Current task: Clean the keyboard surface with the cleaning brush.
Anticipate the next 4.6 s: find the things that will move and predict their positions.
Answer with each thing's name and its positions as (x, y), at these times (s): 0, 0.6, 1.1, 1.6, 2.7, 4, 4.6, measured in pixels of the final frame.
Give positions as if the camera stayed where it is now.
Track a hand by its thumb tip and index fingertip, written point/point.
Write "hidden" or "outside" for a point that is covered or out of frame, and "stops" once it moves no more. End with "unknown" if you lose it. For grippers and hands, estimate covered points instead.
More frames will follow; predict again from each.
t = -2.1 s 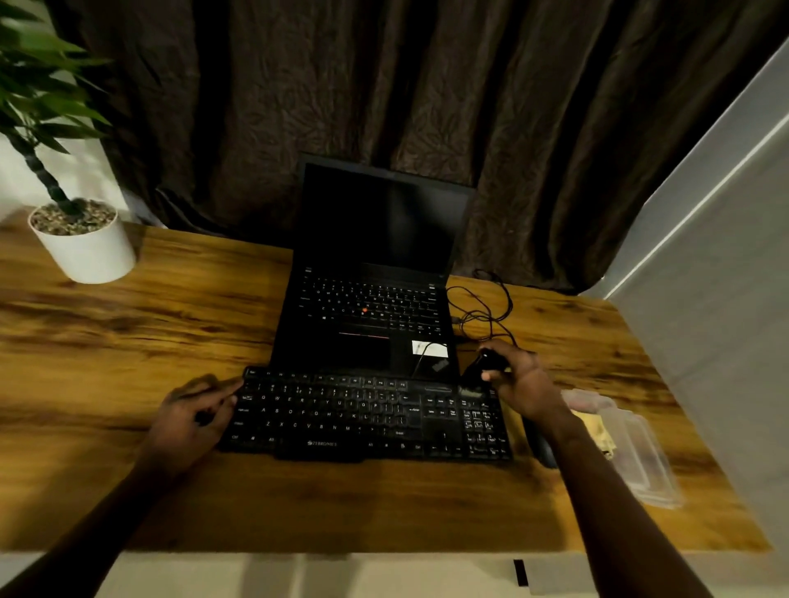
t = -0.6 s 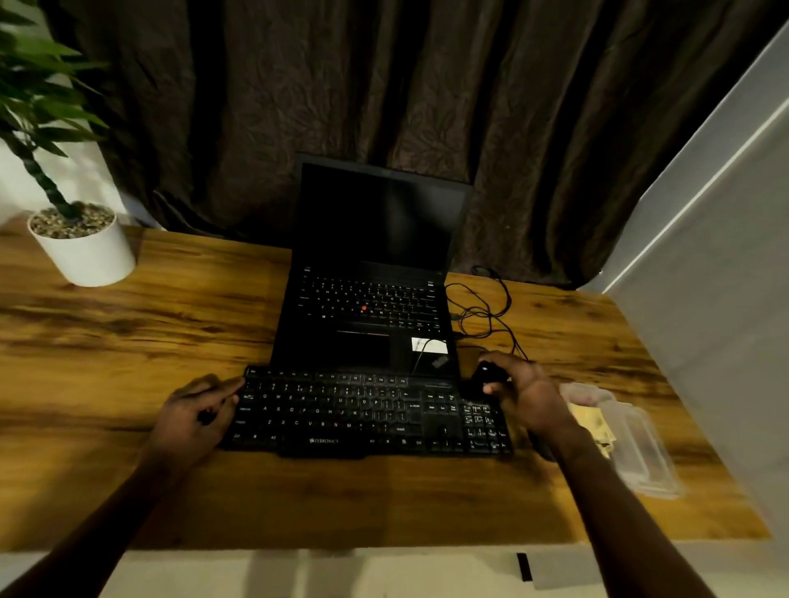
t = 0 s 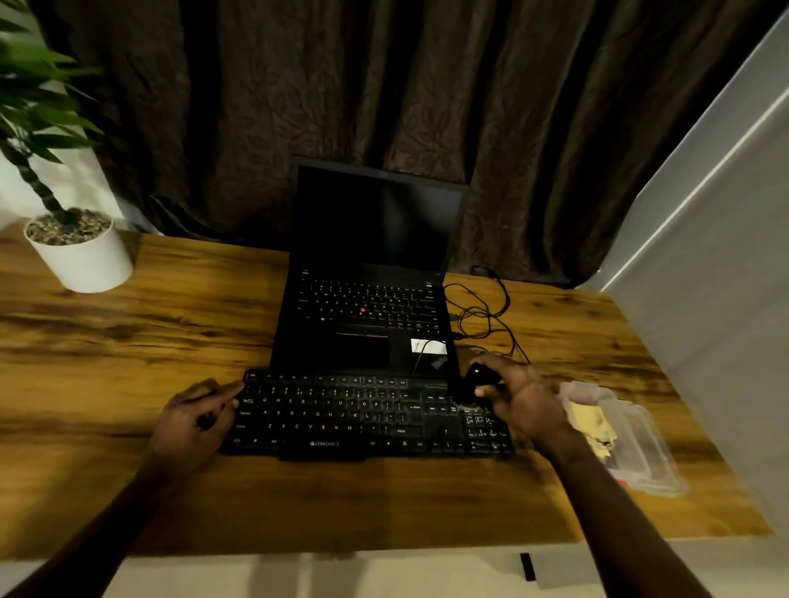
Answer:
black cleaning brush: (476, 382) (488, 385) (483, 386) (481, 388) (489, 386) (511, 400) (494, 397)
right hand: (482, 390)/(471, 366) (491, 397)/(480, 370) (488, 399)/(474, 372) (488, 397)/(477, 371) (495, 401)/(482, 376) (520, 413)/(504, 381) (500, 406)/(487, 375)

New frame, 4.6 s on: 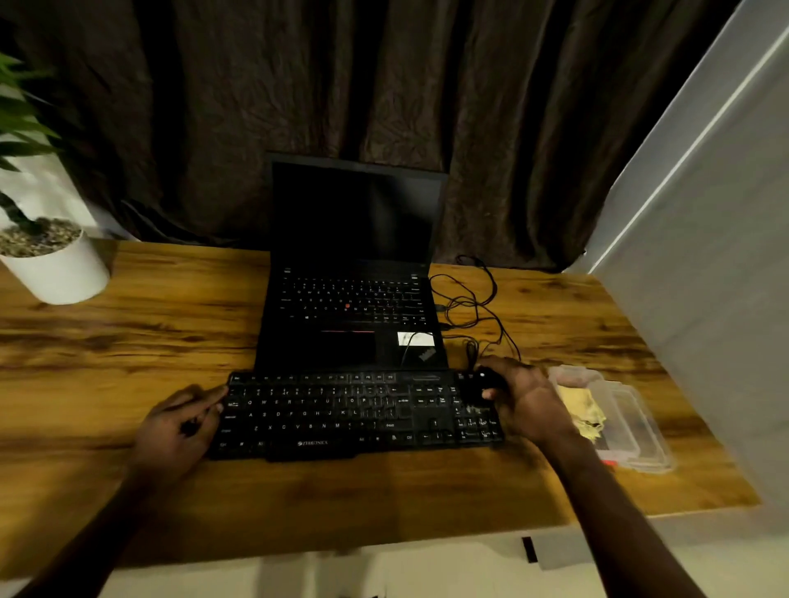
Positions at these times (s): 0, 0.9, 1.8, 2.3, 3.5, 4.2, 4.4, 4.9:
black cleaning brush: (482, 386) (489, 378) (474, 391) (467, 391) (491, 397) (504, 400) (471, 399) (484, 405)
right hand: (488, 394)/(474, 364) (496, 394)/(487, 356) (483, 401)/(469, 374) (471, 403)/(459, 372) (495, 409)/(487, 379) (509, 414)/(495, 376) (478, 410)/(463, 380) (492, 417)/(478, 384)

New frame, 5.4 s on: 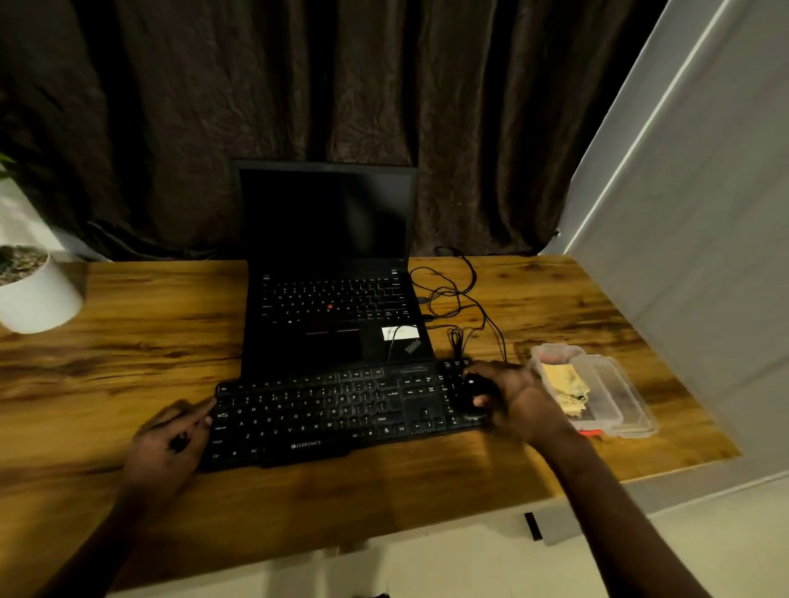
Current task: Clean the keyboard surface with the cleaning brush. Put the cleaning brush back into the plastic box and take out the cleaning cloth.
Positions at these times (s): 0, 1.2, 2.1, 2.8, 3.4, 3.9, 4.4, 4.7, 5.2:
black cleaning brush: (475, 392) (463, 392) (498, 382) (342, 401) (353, 385) (348, 382) (374, 366) (405, 373) (470, 387)
left hand: (209, 420)/(212, 401) (208, 420)/(212, 399) (207, 420)/(210, 400) (204, 420)/(211, 400) (196, 448)/(208, 427) (195, 448)/(209, 426) (193, 450)/(209, 428) (253, 427)/(263, 407) (470, 382)/(475, 383)
right hand: (480, 408)/(462, 370) (472, 407)/(455, 375) (505, 397)/(491, 364) (351, 405)/(329, 377) (369, 388)/(349, 363) (362, 387)/(343, 362) (386, 372)/(385, 343) (415, 375)/(432, 374) (478, 386)/(464, 384)

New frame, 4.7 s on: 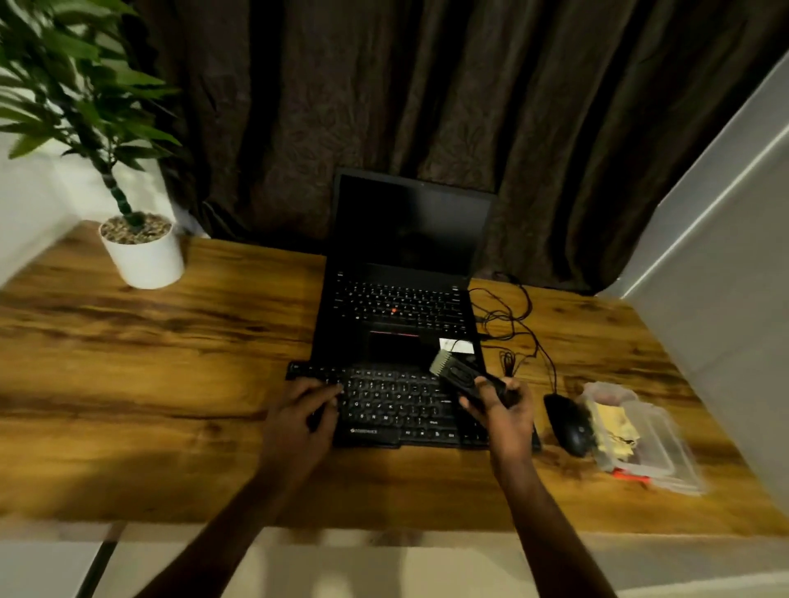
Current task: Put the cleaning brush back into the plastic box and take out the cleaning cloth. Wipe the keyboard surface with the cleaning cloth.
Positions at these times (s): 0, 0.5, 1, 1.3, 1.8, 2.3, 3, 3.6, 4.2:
black cleaning brush: (472, 381) (521, 406) (571, 428) (577, 448) (574, 475) (563, 474) (566, 476) stops
yellow cleaning cloth: (614, 429) (614, 429) (614, 429) (614, 429) (614, 429) (614, 429) (607, 426) (622, 420) (541, 379)
left hand: (332, 402)/(339, 388) (535, 400)/(540, 403) (590, 428)/(589, 419) (596, 440)/(598, 435) (586, 475)/(573, 453) (571, 475)/(561, 460) (621, 496)/(643, 457) (651, 478)/(649, 441) (541, 370)/(543, 357)
right hand: (479, 386)/(496, 388) (542, 406)/(524, 403) (594, 415)/(572, 416) (599, 444)/(585, 434) (595, 476)/(588, 463) (590, 468)/(575, 471) (629, 411)/(612, 402) (620, 410)/(629, 400) (536, 371)/(537, 353)

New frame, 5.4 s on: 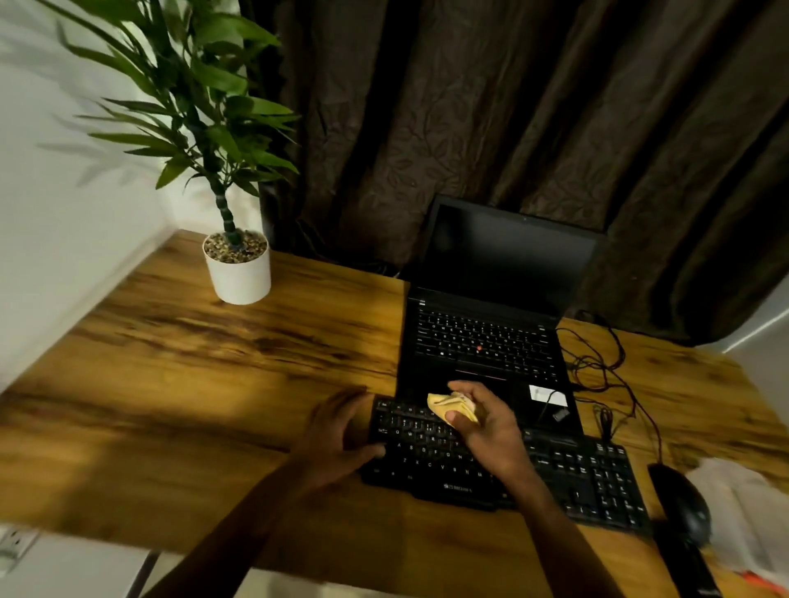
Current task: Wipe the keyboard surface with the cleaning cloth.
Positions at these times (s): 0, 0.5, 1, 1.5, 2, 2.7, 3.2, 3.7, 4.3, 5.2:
yellow cleaning cloth: (452, 407) (398, 400) (398, 400) (409, 404) (416, 402) (426, 404) (458, 406) (479, 413) (480, 416) (532, 432)
right hand: (450, 414)/(446, 387) (403, 420)/(386, 402) (393, 405)/(383, 379) (403, 408)/(393, 398) (414, 404)/(398, 398) (424, 407)/(405, 399) (457, 407)/(436, 403) (477, 415)/(460, 404) (481, 417)/(464, 405) (536, 429)/(517, 418)

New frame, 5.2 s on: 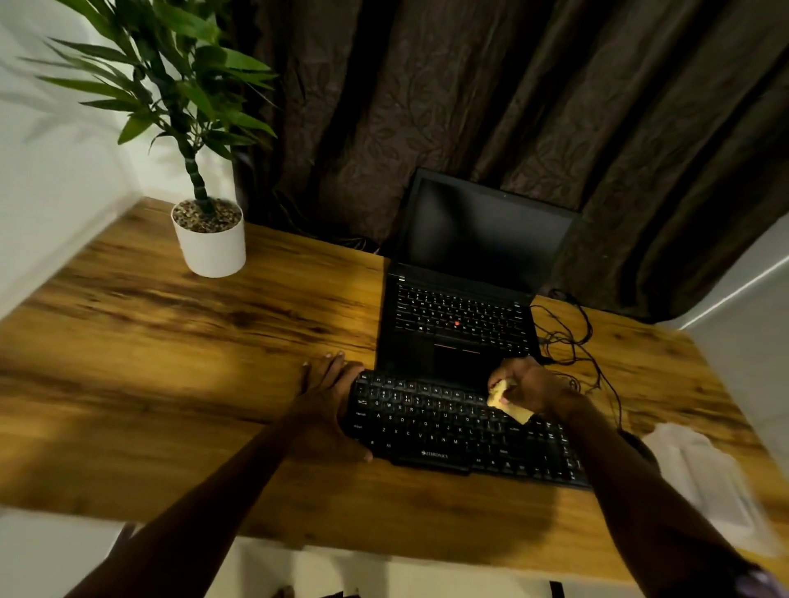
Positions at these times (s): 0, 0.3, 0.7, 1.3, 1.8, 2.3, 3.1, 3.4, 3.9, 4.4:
yellow cleaning cloth: (507, 402) (524, 411) (506, 413) (510, 416) (487, 412) (475, 411) (431, 399) (436, 401) (408, 397) (392, 394)
right hand: (510, 399)/(493, 390) (528, 407)/(509, 398) (513, 410)/(494, 400) (512, 416)/(496, 404) (488, 405)/(472, 394) (477, 406)/(458, 395) (430, 397)/(413, 386) (432, 399)/(419, 386) (404, 395)/(393, 382) (390, 392)/(378, 380)

